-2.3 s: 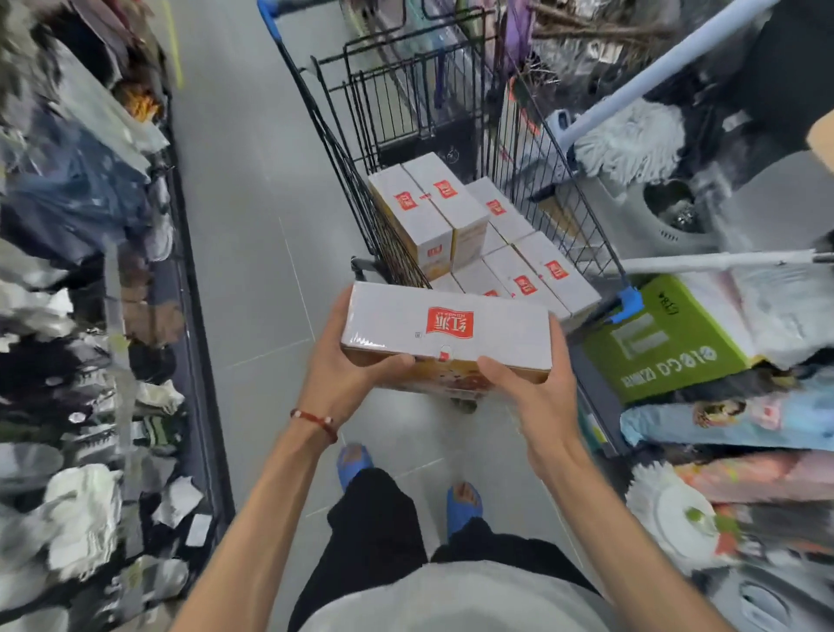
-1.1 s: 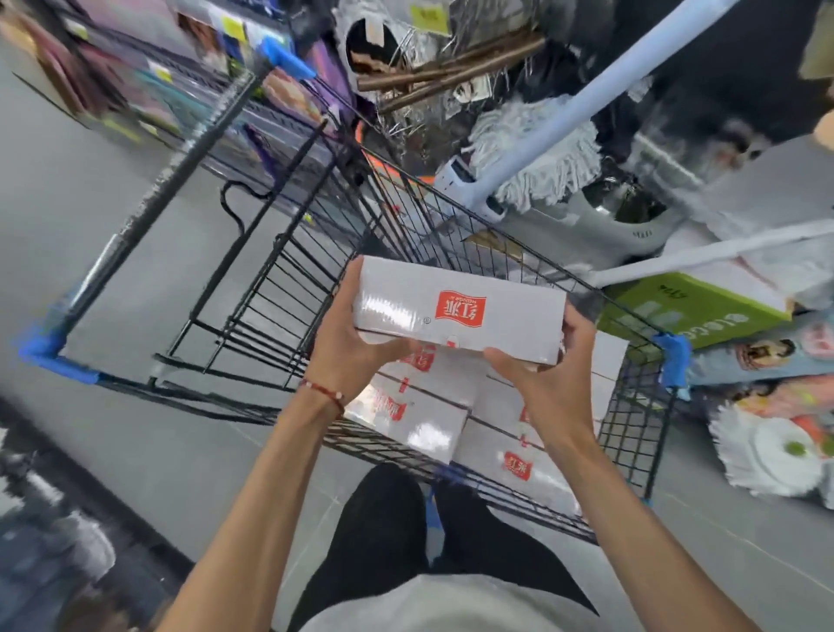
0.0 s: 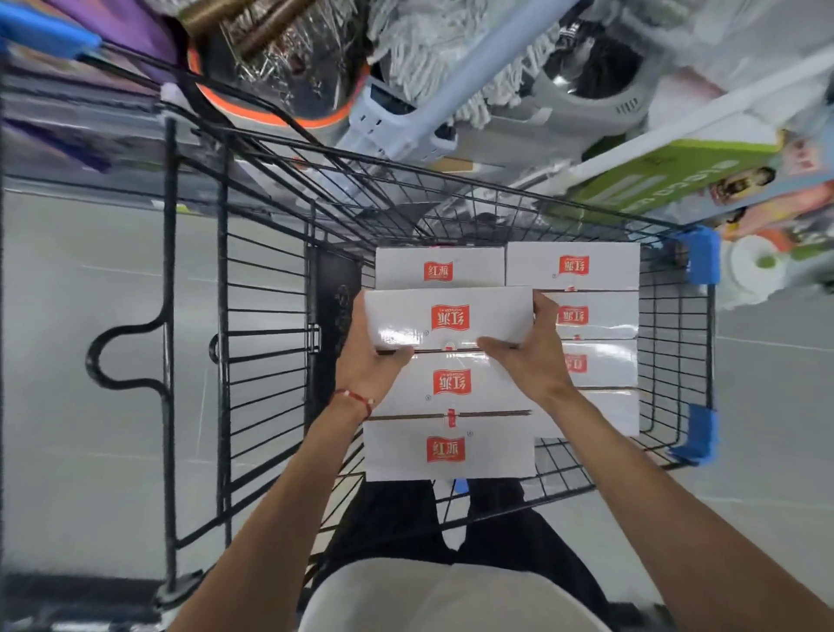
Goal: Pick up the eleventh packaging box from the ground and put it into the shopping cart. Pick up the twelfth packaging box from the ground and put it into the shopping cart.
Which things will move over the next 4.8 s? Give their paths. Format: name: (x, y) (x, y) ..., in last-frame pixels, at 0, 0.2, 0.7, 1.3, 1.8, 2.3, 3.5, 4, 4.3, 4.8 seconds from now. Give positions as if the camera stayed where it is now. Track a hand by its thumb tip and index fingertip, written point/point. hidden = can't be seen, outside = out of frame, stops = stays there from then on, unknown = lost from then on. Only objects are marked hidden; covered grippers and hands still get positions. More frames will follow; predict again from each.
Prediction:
white and yellow packaging box with red logo: (450, 318) (447, 316) (446, 282) (446, 282) (446, 282) hidden hidden hidden hidden hidden
left hand: (411, 355)/(380, 300) (413, 351)/(379, 298) (438, 401)/(402, 354) (704, 627)/(714, 571) outside outside outside outside outside outside
right hand: (479, 341)/(525, 295) (483, 343)/(525, 295) (559, 433)/(568, 404) outside outside outside outside outside outside outside

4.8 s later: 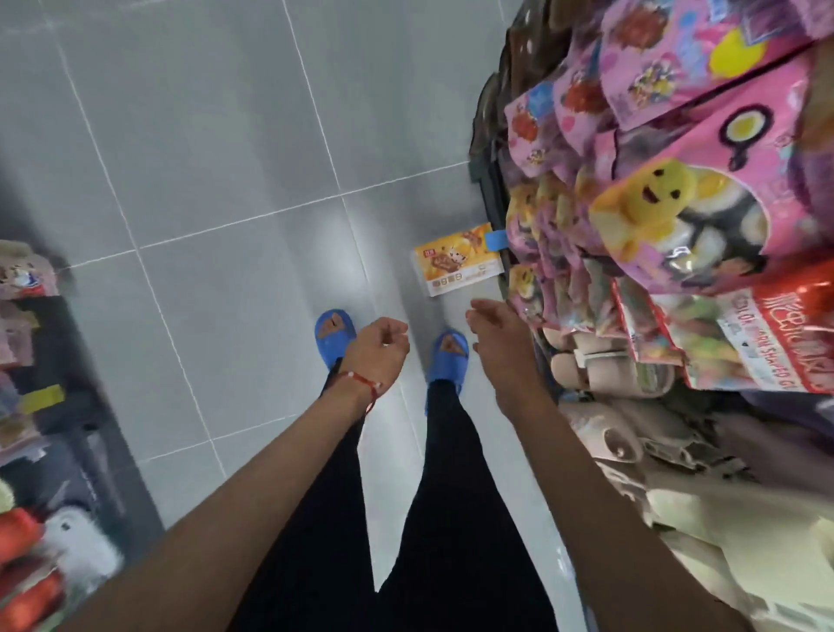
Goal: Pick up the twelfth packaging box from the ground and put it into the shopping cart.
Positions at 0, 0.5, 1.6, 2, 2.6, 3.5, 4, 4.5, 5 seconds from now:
white and yellow packaging box with red logo: (457, 259) (457, 259) (451, 261) (446, 265) (410, 296) (289, 416) outside outside outside
left hand: (402, 340)/(405, 338) (421, 321)/(415, 317) (427, 278)/(414, 255) (429, 268)/(419, 251) (389, 285)/(375, 281) (222, 436)/(214, 434) outside outside outside
right hand: (473, 316)/(468, 302) (446, 315)/(446, 306) (461, 273)/(498, 268) (455, 263)/(482, 262) (418, 301)/(454, 299) (315, 402)/(355, 342) (280, 621)/(287, 545) outside outside

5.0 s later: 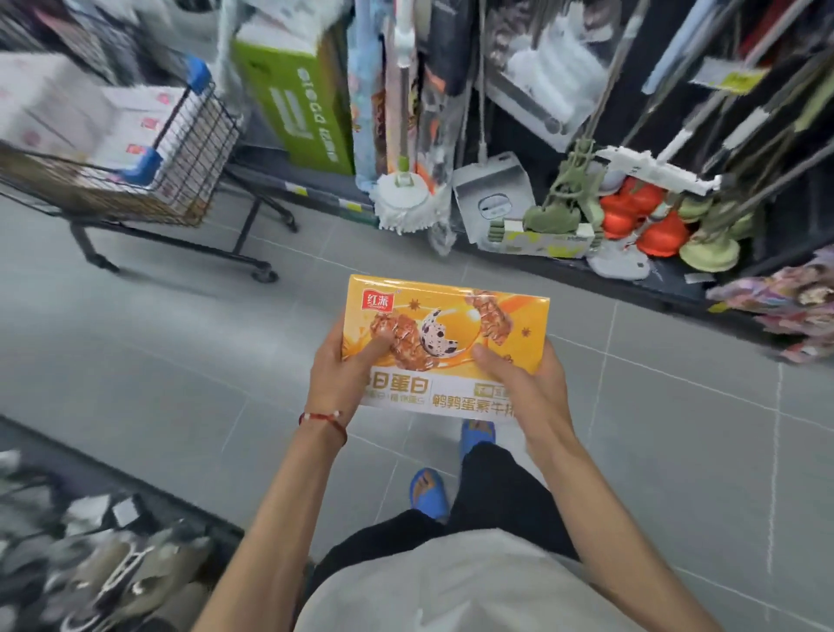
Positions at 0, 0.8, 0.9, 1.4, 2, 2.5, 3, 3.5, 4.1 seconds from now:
white and yellow packaging box with red logo: (444, 345) (155, 211) (119, 206) outside outside outside outside (33, 40) (36, 48)
left hand: (389, 332)/(381, 320) (100, 230)/(94, 233) (63, 223)/(55, 225) outside outside outside outside outside/(10, 46) (2, 53)/(13, 58)
right hand: (473, 349)/(499, 327) (175, 196)/(194, 175) (136, 189)/(156, 169) outside/(7, 123) outside outside outside (48, 43)/(75, 44) (51, 53)/(73, 54)

